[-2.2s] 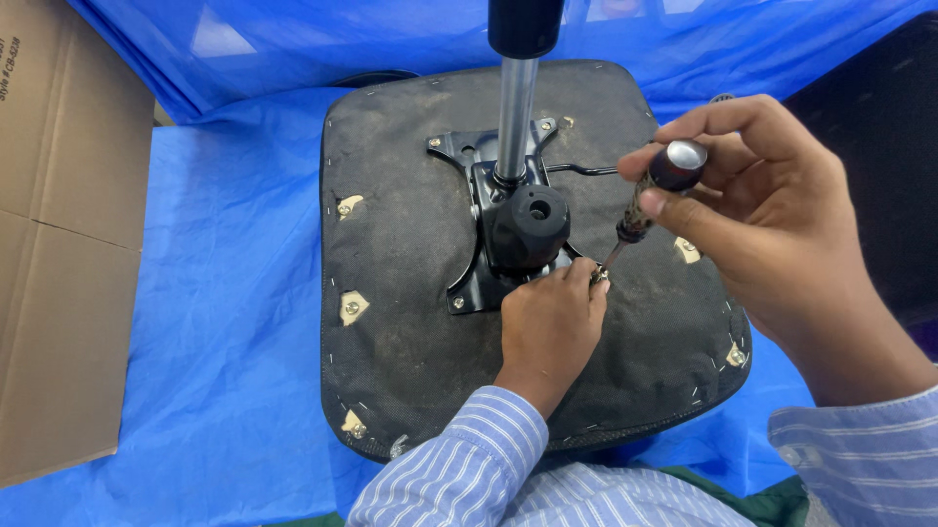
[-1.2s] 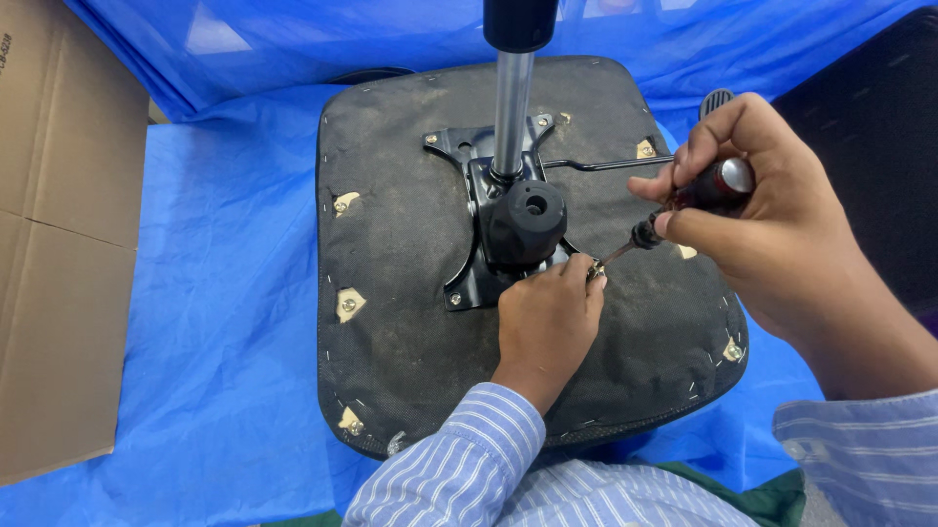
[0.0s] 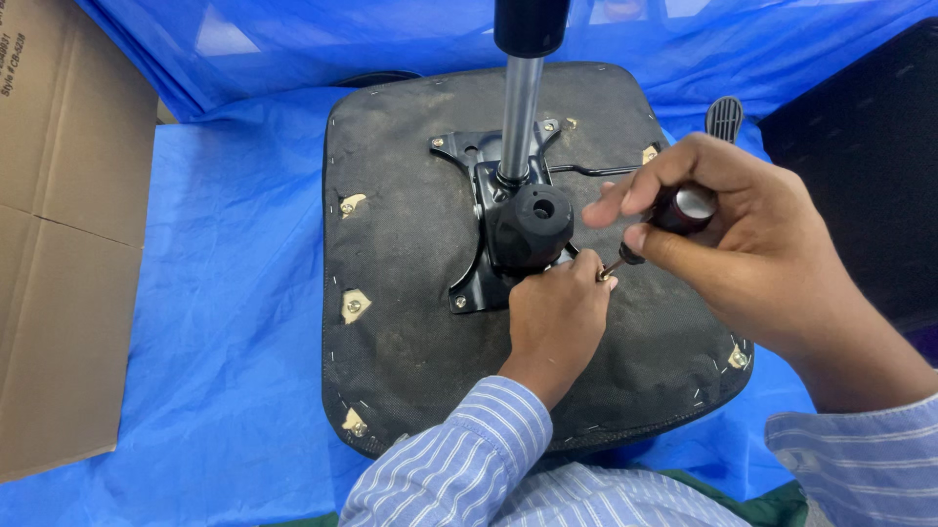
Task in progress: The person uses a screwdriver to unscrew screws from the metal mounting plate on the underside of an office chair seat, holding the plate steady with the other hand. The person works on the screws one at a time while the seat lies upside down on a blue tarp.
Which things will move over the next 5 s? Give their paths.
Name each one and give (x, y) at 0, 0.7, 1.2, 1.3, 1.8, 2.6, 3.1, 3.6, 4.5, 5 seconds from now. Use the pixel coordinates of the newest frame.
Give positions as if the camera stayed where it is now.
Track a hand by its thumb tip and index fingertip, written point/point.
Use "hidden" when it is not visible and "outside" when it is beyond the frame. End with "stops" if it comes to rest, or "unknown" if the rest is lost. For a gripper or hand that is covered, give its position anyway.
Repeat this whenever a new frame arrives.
screwdriver with black and red handle: (657, 230) (649, 192) (648, 194) (649, 197) (676, 203) (667, 207) (665, 209) (678, 210) (673, 210) (682, 208)
right hand: (638, 229)/(641, 202) (632, 181)/(639, 133) (656, 191)/(647, 138) (636, 188)/(636, 149) (674, 190)/(679, 151) (633, 198)/(655, 151) (637, 204)/(651, 167) (650, 204)/(672, 166) (640, 213)/(664, 181) (666, 204)/(682, 166)

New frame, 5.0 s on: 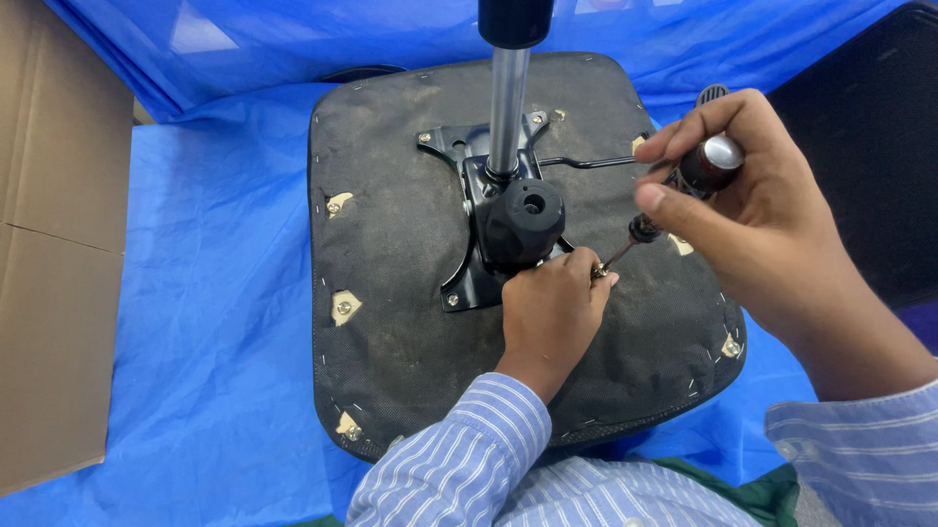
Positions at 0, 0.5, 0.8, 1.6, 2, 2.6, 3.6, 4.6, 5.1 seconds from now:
screwdriver with black and red handle: (670, 201) (666, 193) (672, 193) (694, 210) (633, 244) (453, 217) (448, 233) (433, 227) (411, 238)
metal mounting screw: (599, 269) (601, 266) (602, 260) (515, 321) (411, 328) hidden hidden hidden hidden
left hand: (616, 275)/(595, 277) (614, 275)/(592, 278) (608, 266)/(590, 274) (519, 331)/(505, 327) (419, 336)/(404, 316) (446, 301)/(433, 293) (453, 300)/(443, 296) (453, 303)/(441, 302) (452, 306)/(440, 303)
right hand: (654, 196)/(669, 158) (670, 196)/(678, 132) (689, 195)/(710, 138) (693, 210)/(707, 170) (621, 243)/(633, 187) (433, 237)/(434, 187) (430, 257)/(418, 210) (414, 249)/(411, 216) (406, 262)/(386, 237)

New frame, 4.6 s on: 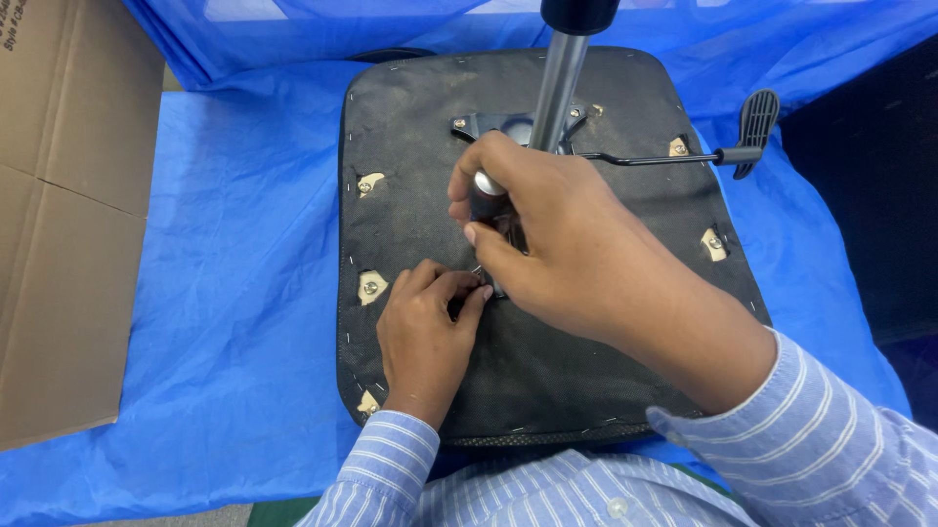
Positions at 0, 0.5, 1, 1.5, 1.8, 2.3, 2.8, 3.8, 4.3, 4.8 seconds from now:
screwdriver with black and red handle: (491, 209) (465, 219) (440, 247) (480, 207) (485, 222) (484, 224) (485, 224) (492, 208) (476, 211) (496, 208)
right hand: (470, 230)/(469, 196) (457, 243)/(440, 216) (425, 270)/(426, 227) (453, 224)/(445, 188) (478, 237)/(446, 223) (486, 249)/(470, 229) (458, 250)/(432, 213) (476, 217)/(455, 201) (459, 227)/(455, 221) (476, 227)/(477, 212)

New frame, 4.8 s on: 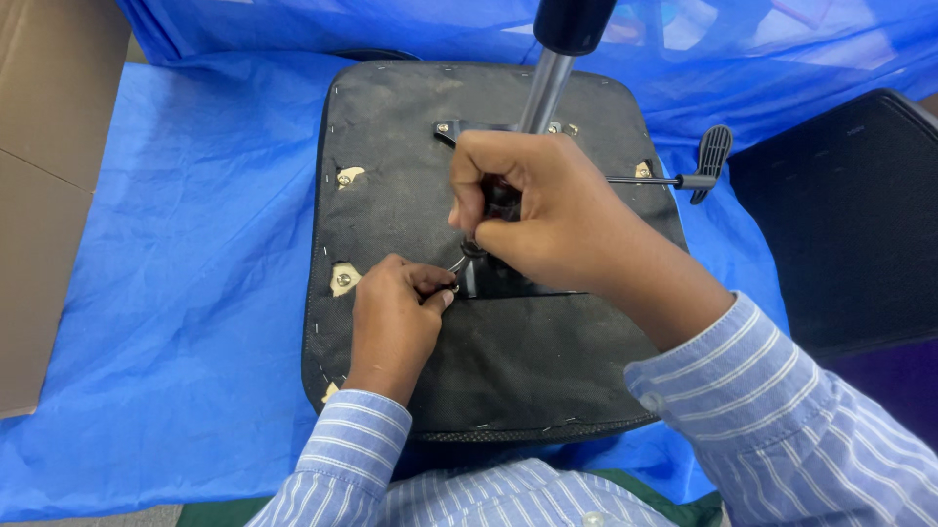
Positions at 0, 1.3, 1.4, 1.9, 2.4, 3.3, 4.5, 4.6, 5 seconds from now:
screwdriver with black and red handle: (494, 209) (434, 227) (448, 241) (453, 227) (466, 198) (485, 219) (481, 224) (484, 223) (452, 238)
right hand: (472, 225)/(476, 210) (433, 237)/(430, 230) (446, 254)/(440, 257) (458, 235)/(440, 235) (437, 205)/(432, 189) (468, 232)/(456, 206) (450, 246)/(442, 223) (473, 241)/(441, 225) (427, 267)/(409, 228)

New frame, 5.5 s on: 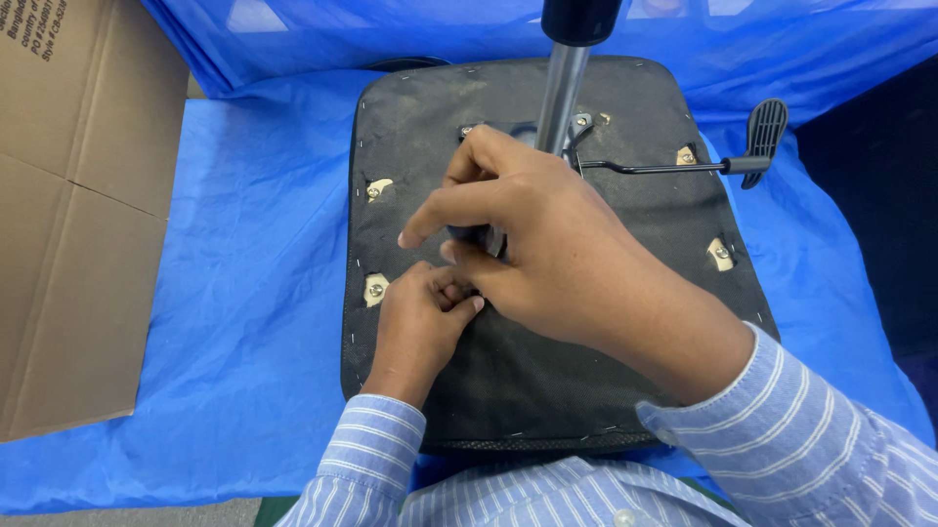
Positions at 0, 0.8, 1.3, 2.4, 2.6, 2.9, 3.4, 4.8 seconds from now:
right hand: (460, 250)/(426, 243) (472, 241)/(438, 229) (473, 257)/(448, 239) (464, 249)/(436, 242) (470, 265)/(443, 253) (467, 275)/(453, 263) (461, 255)/(445, 235) (450, 264)/(431, 246)

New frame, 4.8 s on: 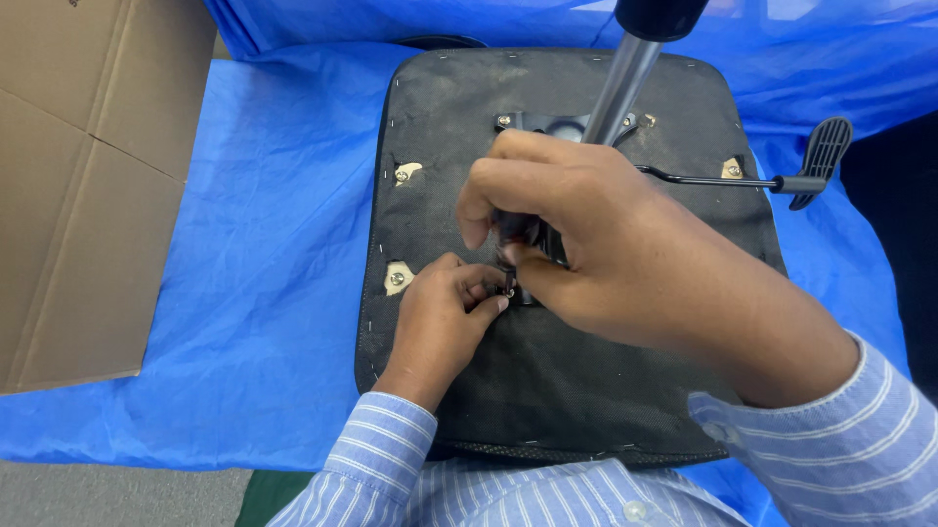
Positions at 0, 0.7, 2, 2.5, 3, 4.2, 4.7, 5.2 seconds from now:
screwdriver with black and red handle: (517, 234) (522, 229) (544, 210) (526, 222) (536, 235) (522, 216) stops
left hand: (506, 305)/(503, 284) (506, 304)/(505, 284) (506, 303)/(499, 288) (504, 304)/(499, 289) (506, 302)/(503, 283) (511, 299)/(503, 289) (521, 293)/(495, 292) (531, 293)/(502, 283)
right hand: (505, 259)/(490, 239) (503, 248)/(479, 230) (516, 235)/(503, 195) (521, 238)/(491, 224) (510, 264)/(499, 244) (486, 239)/(487, 191) (510, 225)/(479, 183) (497, 235)/(466, 193)

